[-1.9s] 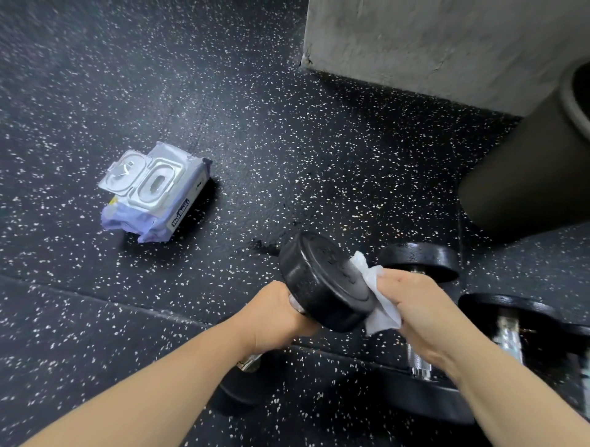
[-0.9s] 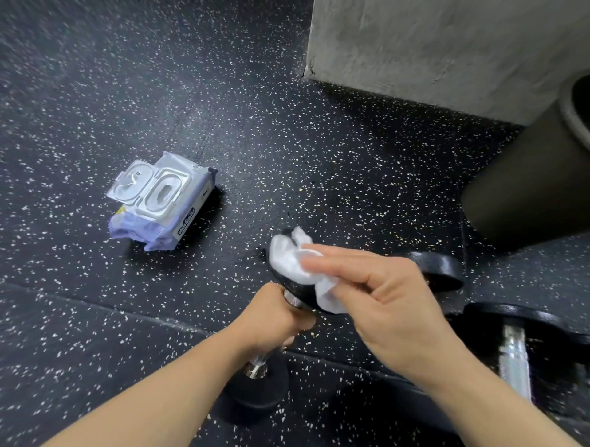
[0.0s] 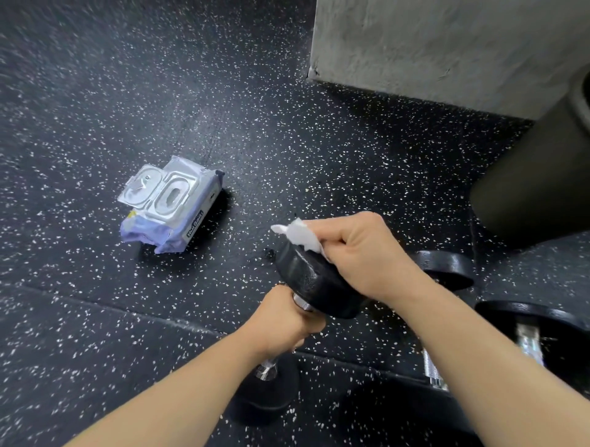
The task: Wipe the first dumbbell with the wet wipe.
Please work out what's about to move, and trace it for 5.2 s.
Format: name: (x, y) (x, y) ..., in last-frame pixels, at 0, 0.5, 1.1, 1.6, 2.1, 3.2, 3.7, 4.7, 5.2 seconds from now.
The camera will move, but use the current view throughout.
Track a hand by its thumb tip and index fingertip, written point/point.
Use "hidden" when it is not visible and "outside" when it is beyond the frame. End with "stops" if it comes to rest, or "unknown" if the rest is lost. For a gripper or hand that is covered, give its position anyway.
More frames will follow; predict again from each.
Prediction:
black dumbbell with chrome handle: (288, 330) (282, 328) (283, 330) (292, 332) (291, 331) (241, 311) (230, 316) (292, 319) (285, 328)
white wet wipe: (302, 237) (323, 283) (363, 281) (317, 240) (368, 288) (346, 333) (344, 328) (382, 300) (324, 277)
left hand: (313, 325)/(291, 310) (310, 323)/(296, 316) (309, 324)/(292, 314) (317, 327)/(297, 309) (320, 319)/(300, 317) (238, 297)/(221, 313) (216, 340)/(227, 324) (308, 303)/(294, 313) (306, 286)/(306, 290)
right hand: (324, 243)/(285, 234) (344, 285)/(316, 272) (376, 281)/(346, 285) (328, 231)/(297, 230) (372, 282)/(382, 306) (346, 321)/(333, 335) (344, 320)/(325, 325) (392, 298)/(382, 296) (326, 291)/(318, 275)

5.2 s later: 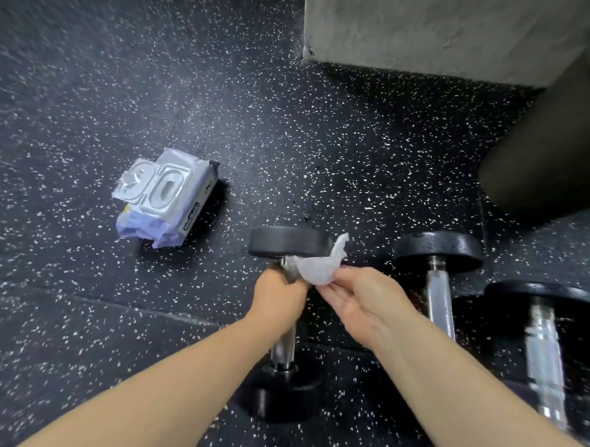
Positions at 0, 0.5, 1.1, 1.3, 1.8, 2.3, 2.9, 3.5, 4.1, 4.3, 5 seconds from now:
black dumbbell with chrome handle: (286, 318) (295, 296) (293, 297) (286, 296) (289, 299) (278, 292) (268, 293) (286, 307) (286, 304) (287, 302) (275, 298)
white wet wipe: (323, 265) (327, 245) (321, 247) (330, 252) (323, 258) (348, 259) (318, 242) (346, 246) (350, 239) (347, 248) (334, 271)
left hand: (306, 275)/(306, 279) (306, 259)/(303, 266) (309, 262)/(303, 260) (309, 259)/(304, 257) (311, 262)/(304, 261) (308, 253)/(300, 257) (307, 256)/(284, 267) (321, 285)/(305, 285) (317, 282)/(306, 282) (322, 276)/(300, 255) (293, 277)/(287, 283)
right hand: (325, 279)/(317, 263) (335, 215)/(317, 207) (362, 207)/(317, 213) (367, 218)/(334, 222) (363, 221)/(322, 229) (360, 274)/(345, 236) (310, 243)/(306, 222) (333, 236)/(320, 223) (339, 227)/(326, 214) (343, 232)/(344, 227) (350, 238)/(325, 230)

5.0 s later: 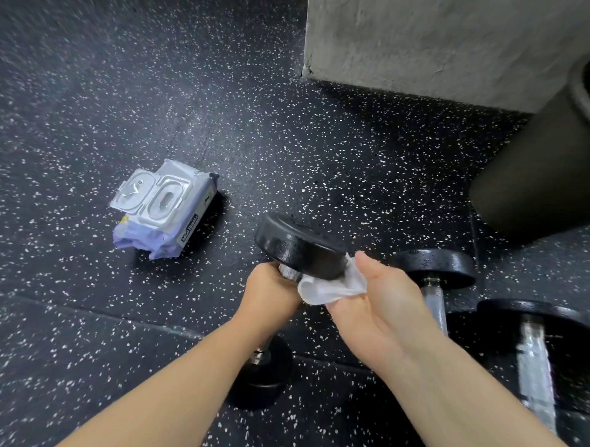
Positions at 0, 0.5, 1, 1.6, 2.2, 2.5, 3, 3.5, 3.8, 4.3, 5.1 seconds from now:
black dumbbell with chrome handle: (275, 312) (268, 313) (292, 328) (289, 329) (283, 318) (280, 313) (273, 308) (270, 310) (272, 313) (276, 314) (283, 311)
white wet wipe: (334, 286) (336, 269) (348, 266) (324, 232) (320, 222) (335, 260) (369, 269) (324, 269) (325, 270) (335, 271) (357, 227)
left hand: (292, 291)/(287, 297) (303, 288)/(286, 279) (324, 304)/(312, 309) (315, 313)/(307, 315) (317, 294)/(304, 298) (308, 285)/(300, 292) (298, 288)/(290, 290) (295, 284)/(283, 292) (299, 284)/(288, 294) (306, 288)/(293, 292) (327, 287)/(318, 278)
right hand: (349, 254)/(326, 246) (341, 239)/(308, 230) (358, 236)/(325, 232) (353, 236)/(319, 230) (361, 220)/(310, 223) (361, 236)/(311, 238) (365, 252)/(361, 253) (326, 243)/(319, 241) (333, 244)/(329, 241) (339, 257)/(335, 255) (289, 234)/(279, 236)

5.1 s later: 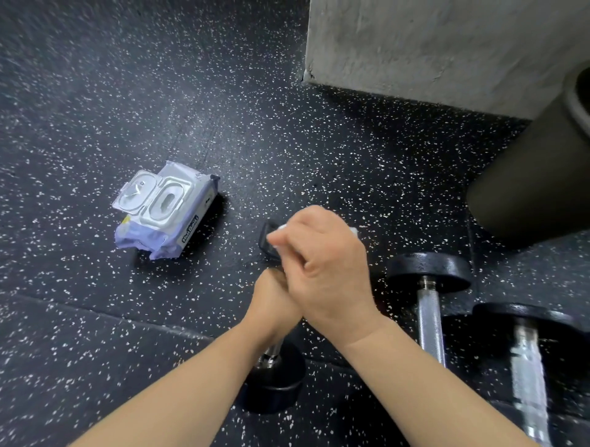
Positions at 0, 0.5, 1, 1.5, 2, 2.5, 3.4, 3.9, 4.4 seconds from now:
black dumbbell with chrome handle: (280, 312) (301, 322) (308, 330) (307, 336) (296, 334) (287, 323) (284, 316) (283, 313) (279, 313)
white wet wipe: (352, 231) (315, 244) (314, 266) (317, 272) (349, 246) (354, 284) (344, 250) (358, 252) (298, 247)
left hand: (323, 290)/(314, 281) (330, 309)/(317, 311) (334, 325)/(325, 329) (337, 329)/(322, 328) (332, 326)/(316, 318) (312, 296)/(296, 303) (321, 281)/(306, 300) (305, 293)/(288, 292) (310, 276)/(301, 292)
right hand: (287, 237)/(276, 239) (315, 243)/(306, 242) (318, 262)/(302, 272) (316, 259)/(304, 274) (348, 251)/(344, 259) (359, 273)/(336, 266) (327, 254)/(351, 235) (364, 254)/(363, 235) (310, 248)/(300, 231)

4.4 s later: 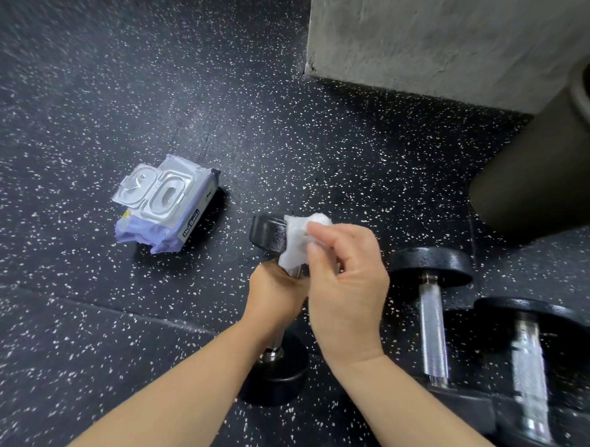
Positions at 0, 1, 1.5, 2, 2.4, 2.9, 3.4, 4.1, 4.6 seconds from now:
black dumbbell with chrome handle: (282, 306) (287, 308) (278, 306) (279, 309) (288, 311) (289, 311) (282, 307) (276, 318) (273, 323)
white wet wipe: (301, 240) (322, 250) (325, 242) (291, 247) (322, 218) (341, 231) (329, 230) (301, 228) (326, 242)
left hand: (313, 269)/(304, 285) (314, 285)/(305, 292) (308, 286)/(289, 284) (309, 290)/(299, 290) (316, 296)/(297, 287) (313, 294)/(297, 287) (309, 292)/(293, 288) (298, 302)/(295, 307) (298, 306)/(294, 314)
right hand: (314, 241)/(304, 224) (345, 253)/(336, 253) (336, 231)/(321, 219) (305, 234)/(285, 226) (320, 224)/(308, 231) (340, 228)/(355, 266) (329, 233)/(319, 240) (298, 229)/(290, 224) (333, 249)/(319, 232)

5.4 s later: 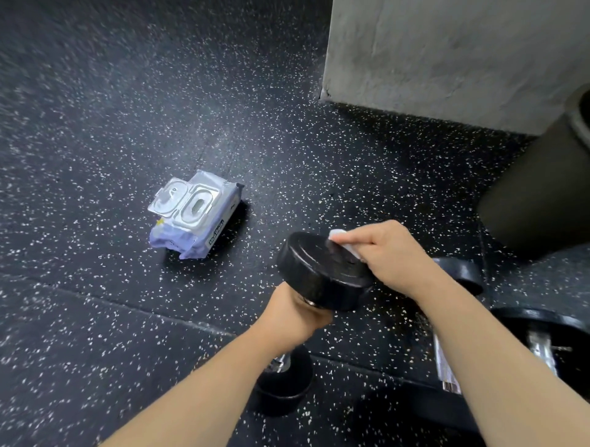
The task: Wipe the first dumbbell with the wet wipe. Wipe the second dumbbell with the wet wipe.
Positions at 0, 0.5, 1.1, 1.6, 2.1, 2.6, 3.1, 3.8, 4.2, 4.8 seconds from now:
black dumbbell with chrome handle: (295, 326) (300, 325) (301, 321) (301, 301) (269, 303) (237, 299) stops
white wet wipe: (341, 239) (289, 246) (369, 258) (348, 285) (305, 294) (278, 293) (280, 296) (469, 306) (451, 303) (437, 331)
left hand: (320, 313)/(310, 315) (326, 310)/(314, 312) (324, 310)/(307, 304) (325, 291)/(319, 289) (293, 294)/(288, 295) (259, 282)/(252, 288) (256, 281)/(247, 283) (350, 296)/(330, 271) (454, 369)/(436, 338) (434, 389)/(445, 362)
right hand: (343, 244)/(330, 236) (312, 257)/(279, 249) (380, 272)/(371, 284) (361, 306)/(358, 298) (312, 307)/(300, 295) (288, 312)/(269, 299) (292, 311)/(280, 307) (483, 305)/(489, 321) (460, 304)/(476, 324) (442, 327)/(455, 356)

